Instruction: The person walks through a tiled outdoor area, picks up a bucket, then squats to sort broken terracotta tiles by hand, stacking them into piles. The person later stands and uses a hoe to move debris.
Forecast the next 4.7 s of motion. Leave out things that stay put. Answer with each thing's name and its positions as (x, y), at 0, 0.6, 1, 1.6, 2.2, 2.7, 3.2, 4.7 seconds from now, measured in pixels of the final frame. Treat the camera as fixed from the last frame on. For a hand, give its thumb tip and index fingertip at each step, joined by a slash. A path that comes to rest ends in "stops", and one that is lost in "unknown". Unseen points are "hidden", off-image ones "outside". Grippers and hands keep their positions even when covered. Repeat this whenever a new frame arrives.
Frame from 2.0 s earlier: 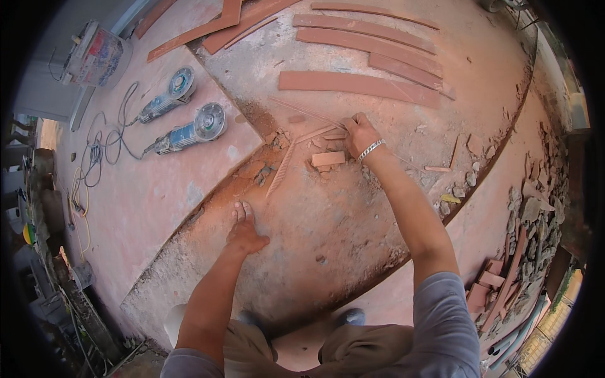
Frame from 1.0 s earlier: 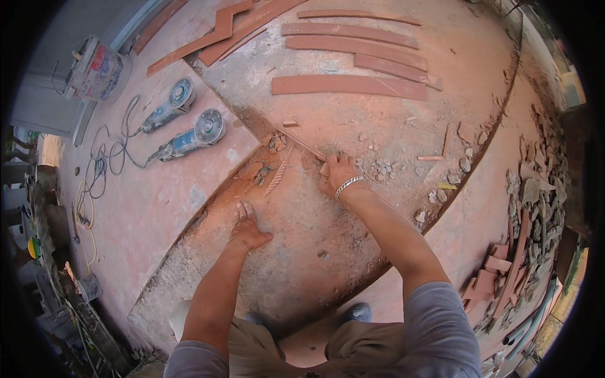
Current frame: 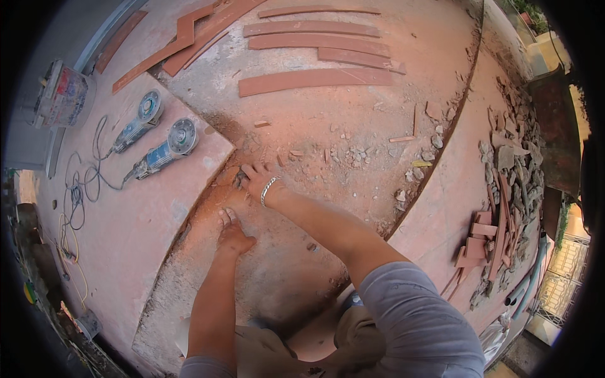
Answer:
short notched terracotta strip: (360, 59) (360, 59) (360, 59) (360, 59) (358, 60) (342, 54) (314, 79) (482, 214)
wide terracotta tile strip: (315, 78) (315, 78) (315, 78) (315, 78) (315, 78) (315, 78) (308, 80) (476, 207)
left hand: (255, 241)/(228, 209) (254, 238)/(231, 207) (258, 230)/(246, 211) (257, 229)/(241, 201) (272, 229)/(254, 217) (300, 175)/(285, 164) (304, 179)/(291, 172) (287, 130)/(280, 120)
right hand: (253, 187)/(247, 180) (486, 237)/(492, 224) (484, 341)/(498, 327) (460, 241)/(468, 219) (353, 73)/(354, 58) (345, 68)/(341, 51) (318, 93)/(313, 76) (471, 219)/(474, 212)

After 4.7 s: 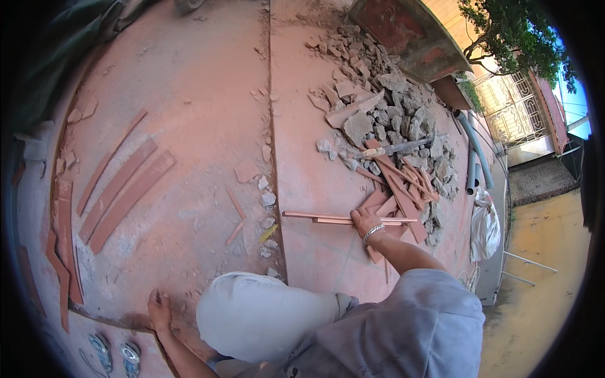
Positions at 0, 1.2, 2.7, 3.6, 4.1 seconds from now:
wide terracotta tile strip: (350, 217) hidden hidden (349, 148) (349, 148)
long terracotta tile strip: (130, 198) (130, 198) (130, 198) (306, 227) (375, 183)
long terracotta tile strip: (115, 187) (115, 187) (102, 198) (298, 217) (342, 171)
left hand: (164, 296)/(156, 289) (179, 296)/(156, 290) (180, 296)/(156, 290) (168, 300)/(151, 291) (144, 297)/(127, 295)
right hand: (356, 223)/(356, 214) (127, 227)/(114, 223) (123, 199)/(112, 181) (315, 234)/(316, 221) (273, 226)/(268, 217)

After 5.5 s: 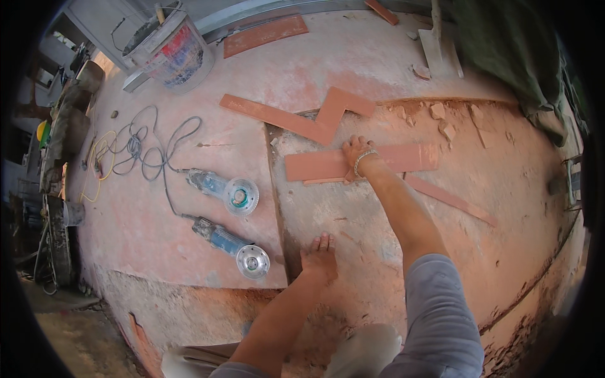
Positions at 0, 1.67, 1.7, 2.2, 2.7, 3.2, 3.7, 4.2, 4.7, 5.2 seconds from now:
long narrow terracotta strip: (442, 196) (442, 196) (442, 196) (450, 201) (406, 192) (363, 201) (365, 190) (339, 155) (359, 164) (461, 266)
broad terracotta tile plank: (361, 162) outside outside stops
short thin terracotta sliver: (323, 180) (323, 180) (323, 180) (323, 180) (323, 180) (334, 196) (342, 180) (348, 153) (354, 125) (493, 248)
zigzag-cut terracotta tile: (319, 131) (319, 131) (319, 131) (319, 131) (319, 131) (319, 131) (319, 131) (321, 133) (347, 146) (461, 267)
right hand: (349, 181)/(347, 147) outside outside (441, 214)/(444, 201) (404, 201)/(400, 184) (347, 200)/(347, 190) (352, 184)/(354, 177) (324, 139)/(340, 136) (346, 148)/(351, 151) (466, 268)/(465, 263)

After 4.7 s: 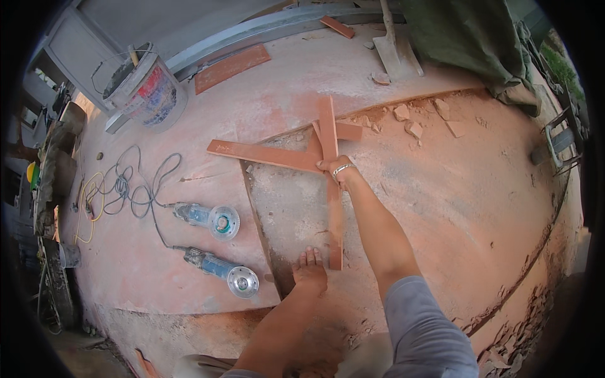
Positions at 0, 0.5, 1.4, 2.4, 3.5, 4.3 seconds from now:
long narrow terracotta strip: (333, 178) (451, 255) hidden hidden hidden hidden
short thin terracotta sliver: (320, 142) (472, 227) hidden hidden hidden hidden
zigzag-cut terracotta tile: (317, 163) (446, 255) hidden outside hidden hidden
left hand: (319, 283)/(315, 251) (315, 279)/(308, 243) (351, 259)/(350, 238) (355, 276)/(352, 263) unknown
right hand: (316, 164)/(322, 166) (452, 255)/(451, 250) unknown

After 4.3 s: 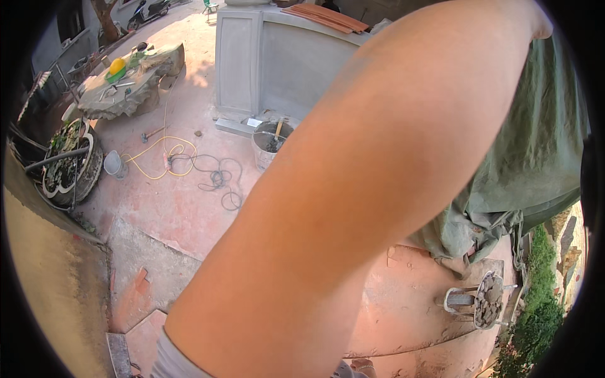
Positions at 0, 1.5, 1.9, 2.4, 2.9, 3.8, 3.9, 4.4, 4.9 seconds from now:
wooden-handled shovel: (399, 194) (399, 194) (418, 149) (366, 163) (354, 190) (396, 244) (397, 245) (404, 275) (411, 250)
green tarpaulin: (534, 142) (521, 145) (523, 143) (502, 137) (499, 158) stops
left hand: (529, 60)/(508, 52) (434, 126)/(426, 124) (436, 134)/(432, 135) (440, 134)/(434, 139) (460, 161)/(454, 166) (498, 161)/(502, 147) (491, 165)/(499, 151) (478, 228)/(474, 222) (484, 236)/(481, 232)
right hand: (349, 315)/(356, 308) (507, 157)/(510, 155) (503, 151)/(507, 149) (459, 134)/(463, 124) (432, 210)/(422, 216) (441, 254)/(439, 254) (440, 254)/(438, 254) (452, 263)/(450, 263) (462, 230)/(459, 233)

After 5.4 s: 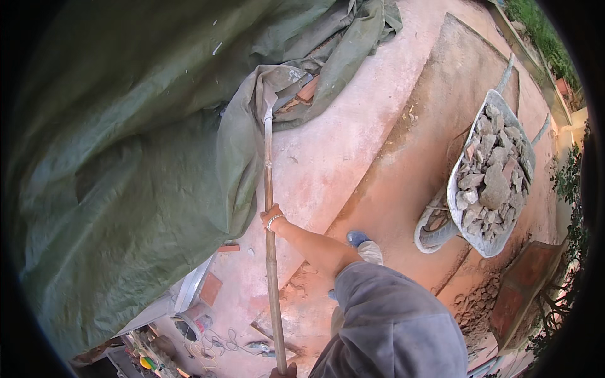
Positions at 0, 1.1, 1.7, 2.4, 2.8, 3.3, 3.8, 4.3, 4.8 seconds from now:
wooden-handled shovel: (270, 248) (320, 251) (305, 270) outside outside outside outside outside outside
left hand: (296, 366)/(288, 375) (321, 355)/(324, 356) (308, 360)/(303, 349) outside outside outside outside outside unknown
right hand: (263, 214)/(272, 211) (316, 231)/(321, 223) (306, 216)/(311, 217) (317, 352)/(321, 351) (296, 350)/(301, 350) (276, 342)/(279, 341) (267, 352)/(270, 352) outside outside

